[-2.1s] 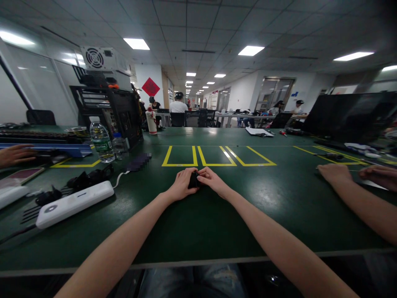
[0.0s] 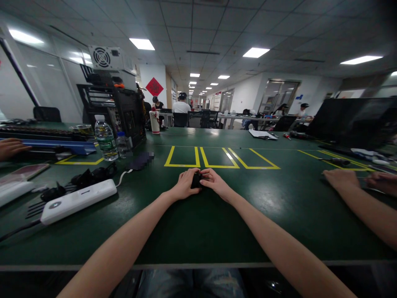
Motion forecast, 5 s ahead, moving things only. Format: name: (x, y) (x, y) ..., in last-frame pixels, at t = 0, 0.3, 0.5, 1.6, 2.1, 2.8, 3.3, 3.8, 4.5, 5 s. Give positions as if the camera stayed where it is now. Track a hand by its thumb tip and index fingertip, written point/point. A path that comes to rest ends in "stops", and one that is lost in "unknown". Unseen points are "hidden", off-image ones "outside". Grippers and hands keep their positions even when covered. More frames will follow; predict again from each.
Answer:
black computer mouse: (197, 180) (195, 180) (196, 179) (196, 180) (200, 180) (182, 194) (65, 236) (115, 211) (199, 183) (198, 184)
left hand: (200, 190)/(200, 171) (200, 190)/(201, 171) (199, 190)/(200, 171) (199, 189)/(200, 171) (199, 188)/(198, 172) (186, 206)/(189, 184) (82, 241)/(88, 210) unknown
right hand: (201, 182)/(201, 174) (202, 186)/(201, 175) (201, 186)/(201, 176) (202, 186)/(200, 177) (204, 187)/(205, 175) (188, 202)/(185, 183) (67, 237)/(77, 218) (115, 215)/(122, 202) (203, 180)/(202, 175) (203, 185)/(202, 179)

